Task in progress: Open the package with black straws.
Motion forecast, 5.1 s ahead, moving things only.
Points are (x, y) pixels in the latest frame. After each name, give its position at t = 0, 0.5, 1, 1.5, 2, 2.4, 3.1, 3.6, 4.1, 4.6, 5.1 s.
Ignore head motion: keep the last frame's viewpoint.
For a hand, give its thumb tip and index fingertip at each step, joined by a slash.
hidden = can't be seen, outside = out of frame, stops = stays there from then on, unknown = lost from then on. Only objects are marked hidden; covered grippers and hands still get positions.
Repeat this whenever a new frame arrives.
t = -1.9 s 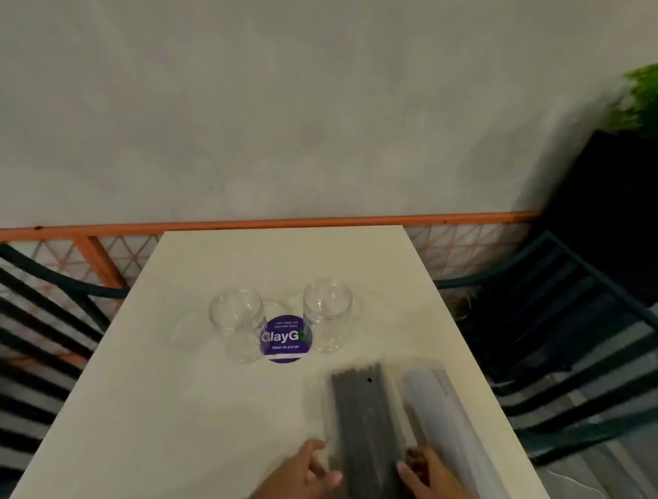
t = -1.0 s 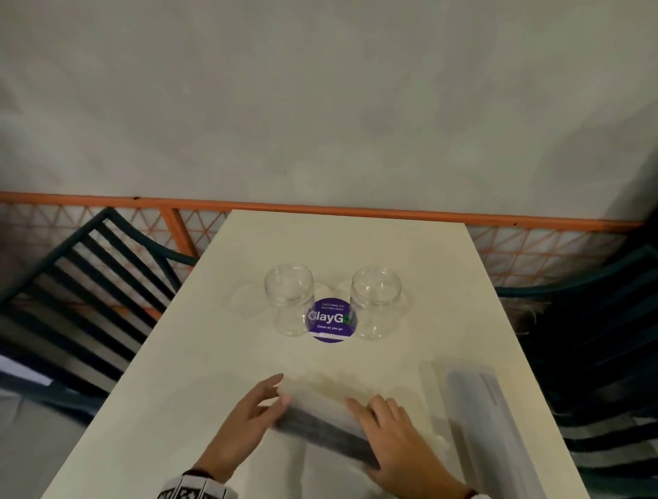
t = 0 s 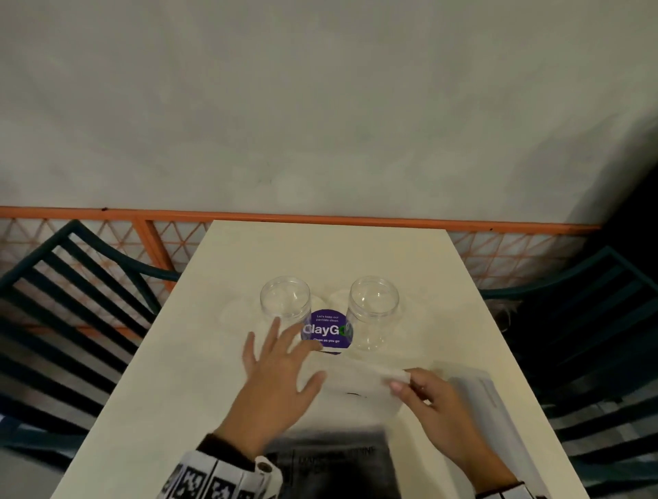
frosted plastic bag with printed logo: (334, 424) (330, 420) (284, 419) (314, 424) (317, 421) (317, 427) (302, 363) (302, 365) (306, 405) (305, 380) (306, 396)
bundle of black straws: (331, 468) (324, 465) (334, 457) (315, 468) (319, 462) (320, 461) (288, 402) (304, 375) (305, 439) (303, 395) (305, 441)
left hand: (325, 375)/(326, 344) (297, 377)/(290, 377) (379, 377)/(379, 370) (313, 378)/(310, 385) (242, 373)/(236, 379) (240, 381)/(240, 390) (233, 327)/(241, 329) (251, 351)/(253, 359) (230, 384)/(229, 381) (238, 372)/(227, 378) (245, 369)/(260, 379)
right hand: (395, 386)/(384, 385) (402, 376)/(400, 389) (365, 383)/(363, 383) (391, 370)/(391, 373) (401, 362)/(402, 372) (387, 372)/(391, 376) (391, 320)/(387, 326) (362, 351)/(352, 346) (393, 372)/(395, 349) (390, 351)/(391, 345) (358, 381)/(342, 386)

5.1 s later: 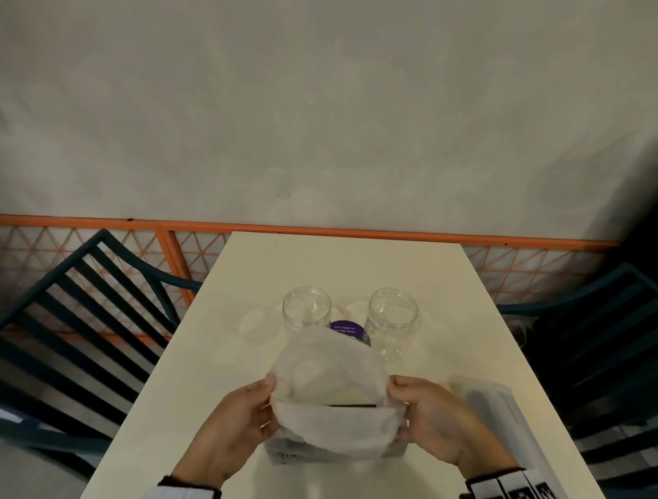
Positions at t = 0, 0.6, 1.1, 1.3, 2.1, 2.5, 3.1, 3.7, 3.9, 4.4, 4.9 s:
frosted plastic bag with printed logo: (334, 403) (324, 414) (331, 405) (337, 414) (329, 422) (333, 419) (334, 430) (332, 427) (336, 437) (329, 436) (339, 439)
bundle of black straws: (334, 448) (325, 437) (332, 404) (339, 449) (329, 446) (331, 422) (334, 454) (332, 438) (336, 437) (334, 421) (342, 426)
left hand: (274, 375)/(290, 385) (275, 401)/(269, 394) (281, 387)/(295, 399) (276, 399)/(294, 401) (265, 409)/(262, 397) (271, 403)/(272, 394) (294, 425)/(270, 402) (269, 401)/(267, 402) (281, 416)/(282, 420) (299, 403)/(296, 414) (282, 415)/(306, 423)
right hand: (384, 390)/(369, 394) (396, 386)/(400, 392) (386, 386)/(381, 392) (395, 394)/(387, 388) (405, 392)/(401, 397) (387, 401)/(405, 394) (401, 411)/(404, 399) (400, 411)/(408, 408) (411, 412)/(420, 413) (374, 411)/(379, 401) (412, 404)/(395, 398)

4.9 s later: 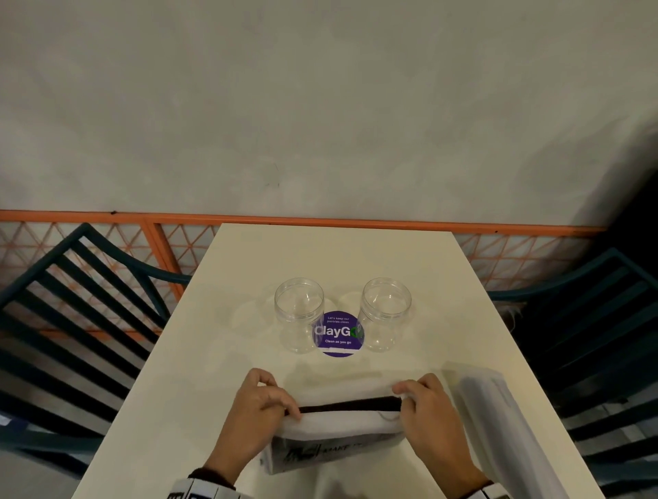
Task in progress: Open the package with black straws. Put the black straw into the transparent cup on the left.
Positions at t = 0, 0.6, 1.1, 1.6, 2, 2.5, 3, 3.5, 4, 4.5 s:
frosted plastic bag with printed logo: (334, 430) (323, 432) (326, 407) (332, 416) (330, 415) (319, 408) (318, 410) (303, 419) (290, 426) (289, 418)
bundle of black straws: (337, 417) (317, 408) (320, 404) (328, 408) (334, 405) (337, 395) (344, 390) (333, 392) (328, 396) (314, 389)
left hand: (276, 408)/(301, 417) (293, 399)/(320, 368) (273, 405)/(261, 341) (281, 400)/(274, 405) (289, 398)/(290, 367) (288, 398)/(288, 364) (289, 391)/(290, 378) (280, 371)/(281, 382) (275, 383)/(283, 354) (278, 402)/(267, 375)
right hand: (407, 393)/(390, 388) (306, 414)/(293, 377) (338, 388)/(326, 372) (357, 395)/(353, 385) (351, 407)/(348, 375) (336, 400)/(337, 357) (329, 399)/(336, 358) (309, 437)/(324, 353) (301, 443)/(313, 378) (299, 440)/(313, 368)

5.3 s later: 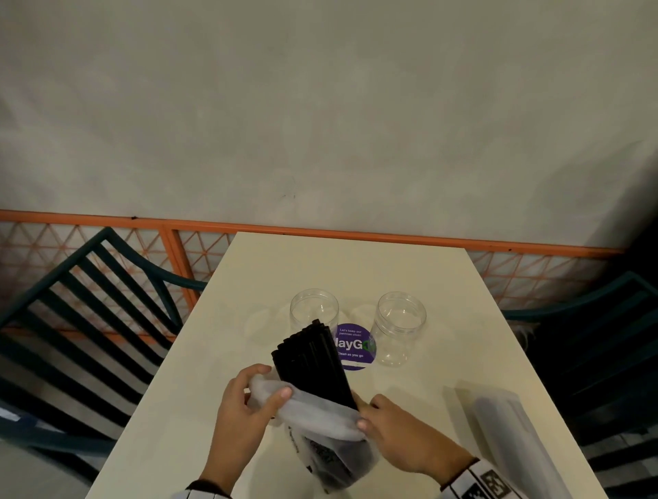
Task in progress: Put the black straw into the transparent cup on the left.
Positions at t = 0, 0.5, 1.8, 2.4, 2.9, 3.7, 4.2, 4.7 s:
frosted plastic bag with printed logo: (324, 432) (337, 414) (371, 417) (349, 423) (354, 415) (391, 236) (360, 242) (327, 271)
bundle of black straws: (320, 386) (324, 367) (357, 361) (335, 375) (345, 377) (346, 260) (334, 281) (321, 295)
left hand: (293, 390)/(276, 371) (317, 389)/(293, 391) (382, 417)/(374, 387) (355, 351)/(349, 336) (362, 348)/(356, 347) (319, 273)/(297, 248) (338, 302)/(299, 293) (316, 322)/(294, 281)
right hand: (356, 414)/(345, 382) (345, 418)/(358, 388) (361, 407)/(371, 377) (336, 416)/(356, 370) (354, 418)/(361, 383) (377, 263)/(372, 248) (342, 294)/(339, 273) (346, 329)/(308, 304)

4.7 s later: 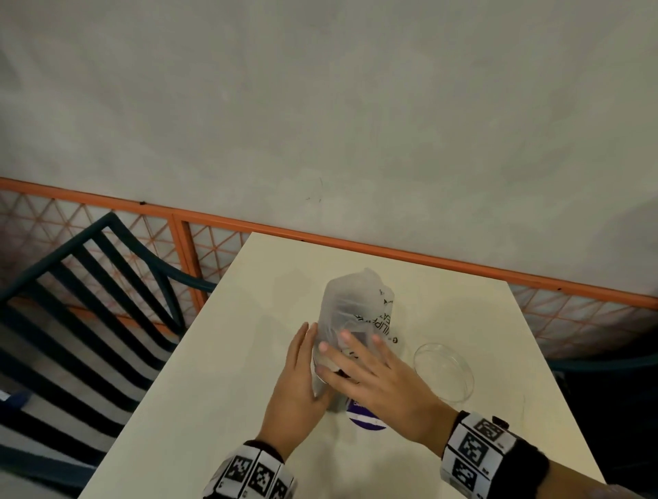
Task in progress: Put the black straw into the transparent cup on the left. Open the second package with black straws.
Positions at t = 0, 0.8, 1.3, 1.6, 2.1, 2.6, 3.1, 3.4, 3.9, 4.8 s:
frosted plastic bag with printed logo: (356, 314) (362, 305) outside outside outside outside outside outside outside outside
left hand: (336, 379)/(314, 323) (331, 333)/(332, 313) (326, 481)/(301, 468) outside outside outside outside outside outside outside
right hand: (372, 391)/(329, 356) (390, 341)/(407, 314) (388, 474)/(403, 449) (448, 480)/(455, 438) outside outside/(366, 491) outside/(323, 482) outside outside outside

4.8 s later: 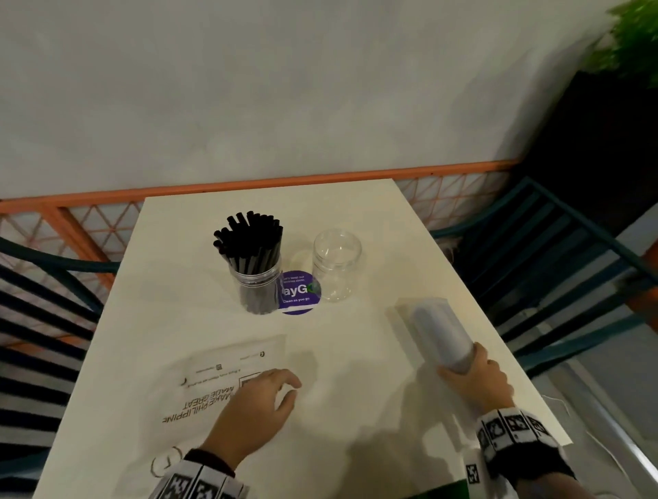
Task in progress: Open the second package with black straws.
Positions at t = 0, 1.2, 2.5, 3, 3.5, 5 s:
black-zippered frosted bag of straws: (454, 355) (402, 361) (482, 341) (433, 351) (443, 337) (424, 346)
left hand: (298, 385)/(306, 380) (323, 372)/(319, 367) (350, 310)/(352, 302) (295, 307)/(303, 304) (387, 292)/(388, 282) (313, 316)/(313, 317)
right hand: (437, 369)/(473, 350) (428, 373)/(416, 337) (360, 306)/(343, 297) (422, 276)/(415, 276) (439, 282)/(446, 278) (439, 274)/(422, 277)

